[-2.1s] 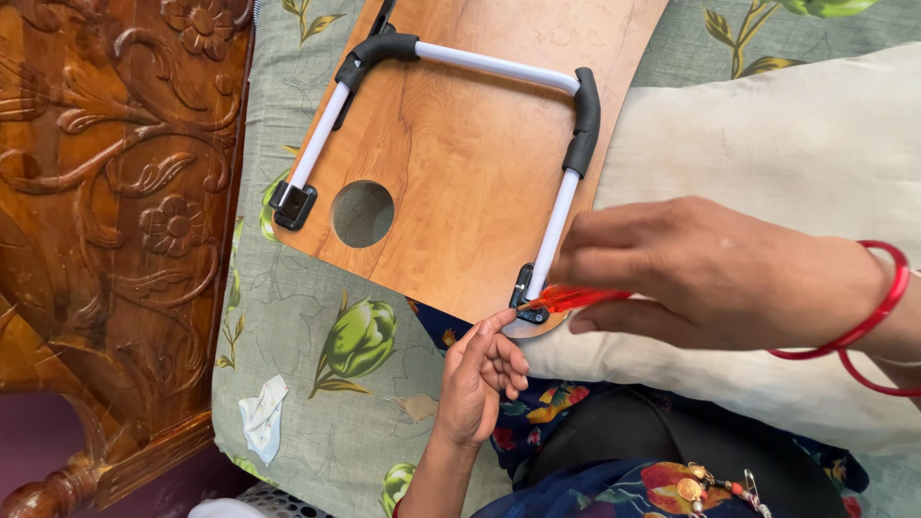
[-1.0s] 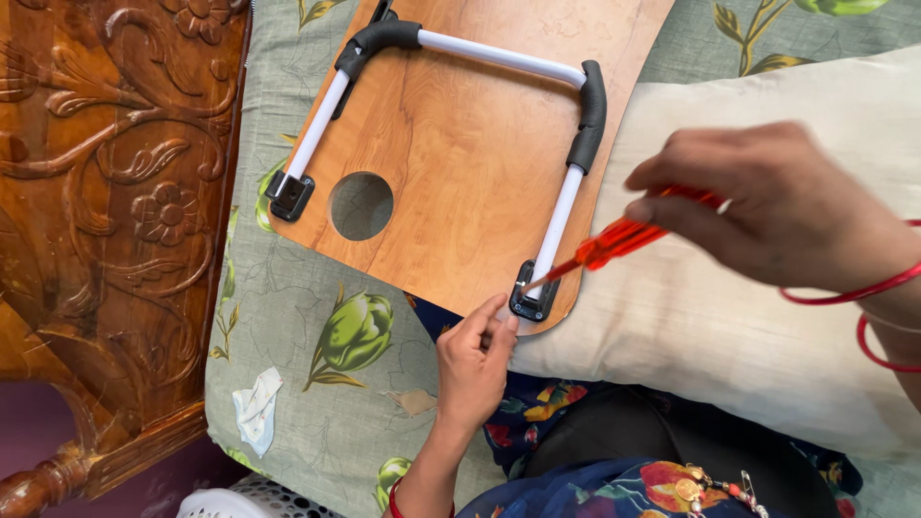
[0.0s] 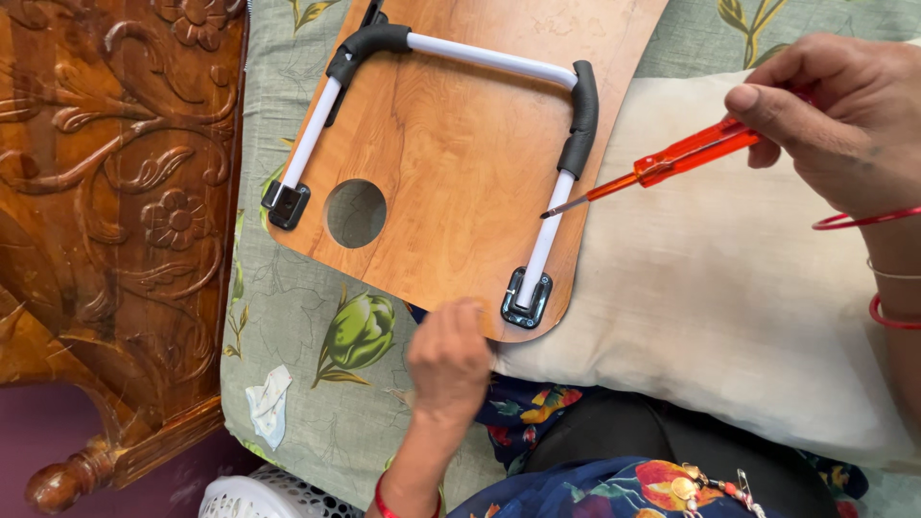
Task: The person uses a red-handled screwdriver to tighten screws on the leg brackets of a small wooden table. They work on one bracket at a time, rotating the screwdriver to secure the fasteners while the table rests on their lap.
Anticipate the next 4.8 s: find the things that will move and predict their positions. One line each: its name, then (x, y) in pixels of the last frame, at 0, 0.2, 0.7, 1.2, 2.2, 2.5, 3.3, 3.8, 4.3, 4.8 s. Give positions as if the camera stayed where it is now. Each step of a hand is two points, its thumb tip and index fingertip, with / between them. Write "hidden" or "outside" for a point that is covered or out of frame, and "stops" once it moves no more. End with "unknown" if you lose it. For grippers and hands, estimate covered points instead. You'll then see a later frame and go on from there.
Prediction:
red-handled screwdriver: (676, 160) (689, 147) (670, 61) (631, 66) (774, 43) (818, 35) (687, 153) (632, 207) stops
left hand: (472, 309)/(472, 309) (487, 295)/(481, 302) (557, 135)/(567, 158) (532, 103)/(538, 118) (703, 36)/(695, 35) (571, 131)/(571, 116) (544, 225)/(542, 197) (544, 235)/(544, 216) stops
right hand: (731, 79)/(740, 91) (750, 74)/(755, 89) (720, 79)/(705, 89) (624, 101)/(617, 67) (767, 62)/(753, 49) (806, 75)/(814, 47) (744, 89)/(742, 70) (648, 183)/(643, 152) (643, 187)/(638, 157) (642, 190)/(637, 160)

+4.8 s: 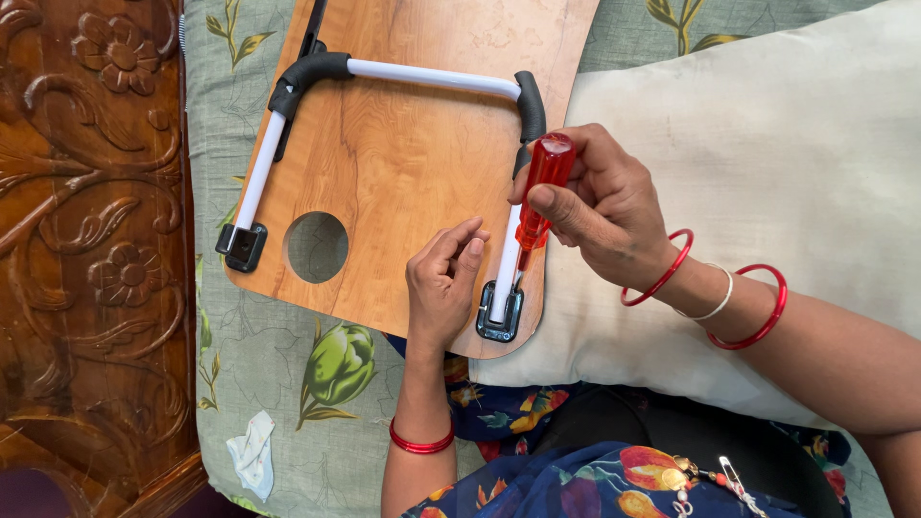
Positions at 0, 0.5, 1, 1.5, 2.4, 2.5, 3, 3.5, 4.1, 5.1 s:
red-handled screwdriver: (537, 213) (536, 213) (509, 229) (504, 243) (539, 261) (551, 244) (558, 245) (526, 229) (544, 224) (556, 204)
left hand: (480, 238)/(478, 220) (480, 237)/(478, 219) (482, 246)/(483, 220) (517, 278)/(522, 242) (547, 280)/(548, 247) (535, 271)/(547, 221) (535, 258)/(557, 250) (540, 257)/(522, 236) (539, 243)/(560, 242) (529, 231)/(541, 217)
right hand: (541, 192)/(537, 163) (540, 193)/(536, 164) (507, 239)/(502, 206) (510, 263)/(489, 222) (526, 185)/(500, 214) (549, 131)/(517, 170) (523, 179)/(492, 204) (515, 197)/(533, 186) (551, 171)/(535, 164) (571, 134)/(562, 140)

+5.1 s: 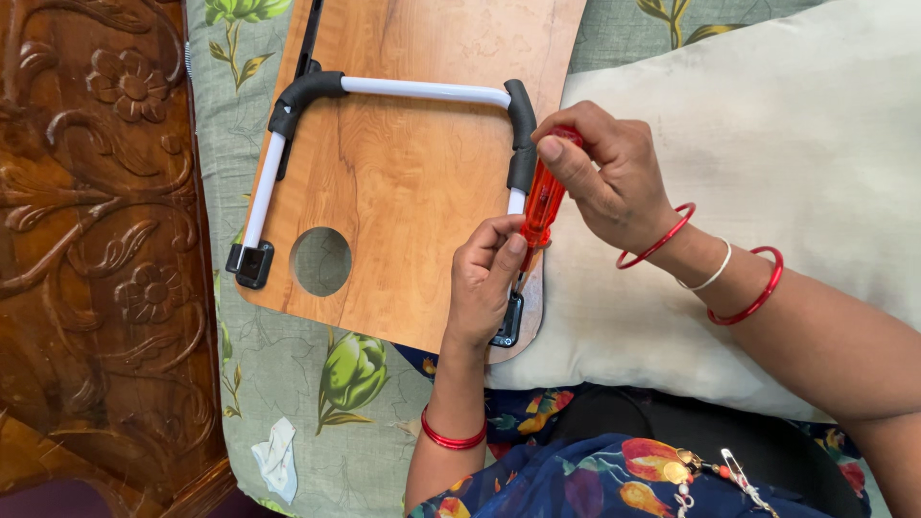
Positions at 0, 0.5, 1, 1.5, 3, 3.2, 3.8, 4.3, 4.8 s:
red-handled screwdriver: (541, 209) (543, 207) (543, 205) (546, 198) (538, 228) (538, 228) (540, 225) (538, 230) (592, 218)
left hand: (518, 236)/(531, 221) (517, 233)/(532, 217) (517, 232)/(534, 216) (518, 231)/(531, 205) (453, 237)/(529, 241) (454, 238)/(533, 246) (411, 237)/(497, 220) (404, 242)/(486, 222) (408, 295)/(454, 273)
right hand: (546, 141)/(541, 147) (553, 127)/(544, 139) (559, 121)/(546, 133) (566, 106)/(552, 127) (554, 167)/(547, 173) (555, 171)/(548, 177) (561, 167)/(551, 171) (561, 169)/(552, 173) (684, 168)/(673, 168)

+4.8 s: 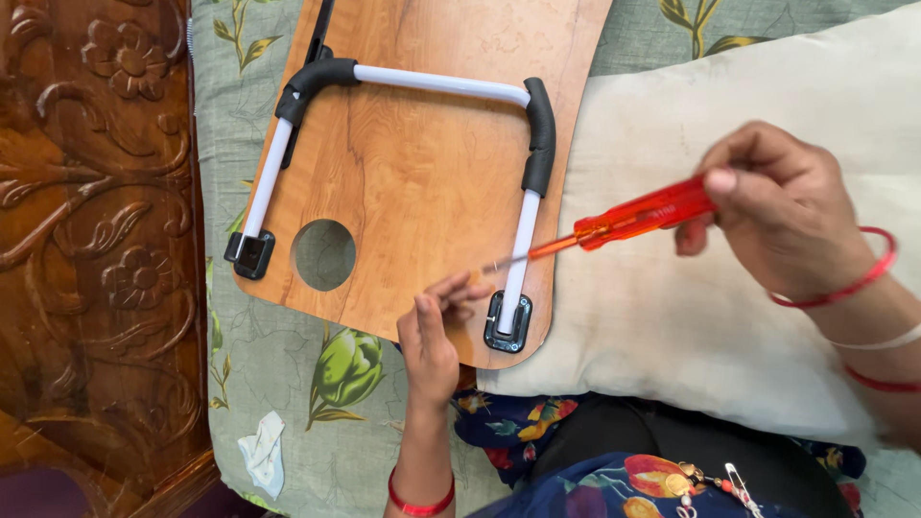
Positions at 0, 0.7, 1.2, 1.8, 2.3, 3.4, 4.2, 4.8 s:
red-handled screwdriver: (616, 224) (649, 273) (648, 323) (641, 326) (643, 322) (634, 324) (640, 326) (625, 331)
left hand: (421, 293)/(465, 273) (475, 305)/(477, 285) (482, 304)/(483, 285) (483, 304)/(482, 286) (482, 303)/(482, 285) (489, 303)/(489, 292) (506, 329)/(492, 293) (506, 337)/(490, 303)
right hand: (716, 178)/(703, 178) (659, 309)/(642, 267) (682, 353)/(651, 303) (669, 354)/(633, 305) (669, 351)/(638, 305) (641, 352)/(638, 317) (651, 324)/(652, 304) (653, 348)/(650, 325)

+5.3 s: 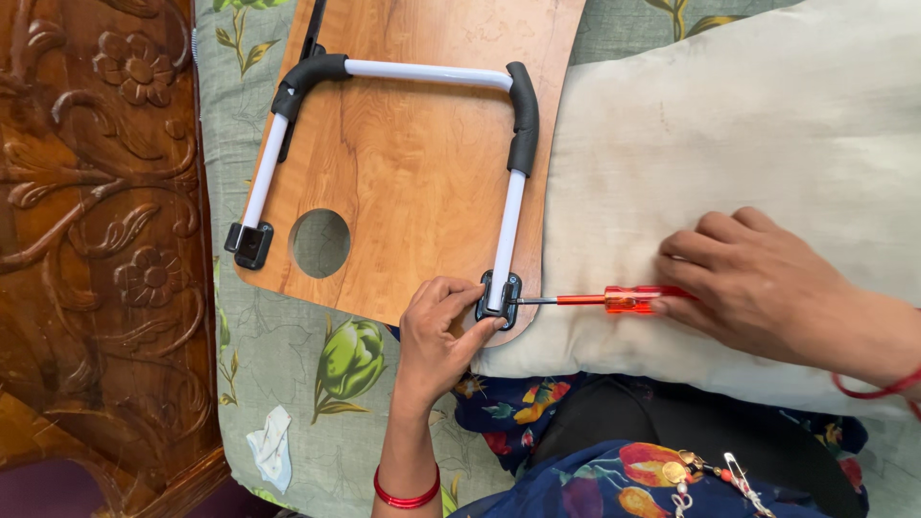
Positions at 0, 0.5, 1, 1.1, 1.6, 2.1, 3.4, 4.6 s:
right hand: (664, 307)/(669, 278) (670, 287)/(687, 299) (702, 236)/(669, 271) (701, 232)/(663, 274) (666, 287)/(665, 292) (669, 287)/(661, 287) (663, 312)/(661, 285) (685, 308)/(676, 280)

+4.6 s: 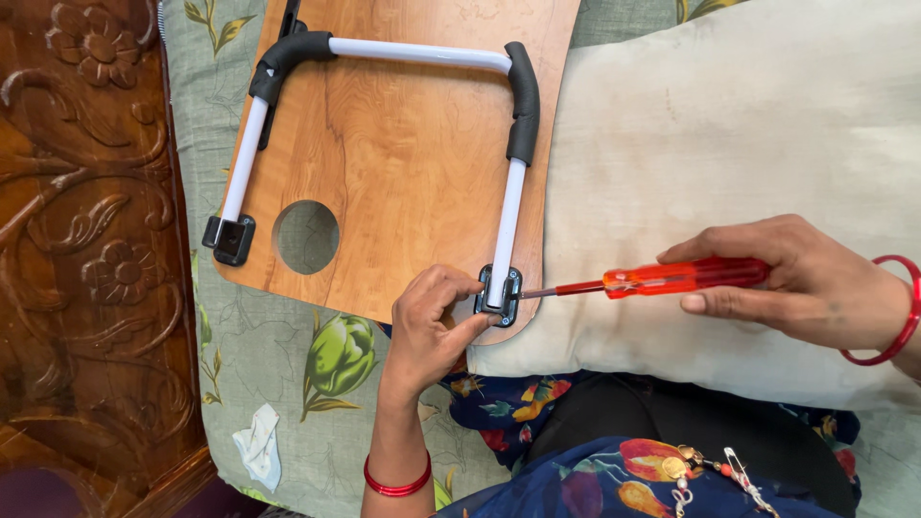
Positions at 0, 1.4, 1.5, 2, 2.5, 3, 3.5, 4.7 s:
red-handled screwdriver: (639, 281) (639, 292) (639, 297) (637, 295) (638, 299) (637, 298) (636, 291) (634, 291)
right hand: (682, 298)/(672, 269) (696, 230)/(664, 267) (691, 239)/(666, 278) (673, 315)/(666, 301) (671, 320)/(650, 293) (674, 267)/(655, 282) (677, 279)/(653, 274) (677, 298)/(668, 274)

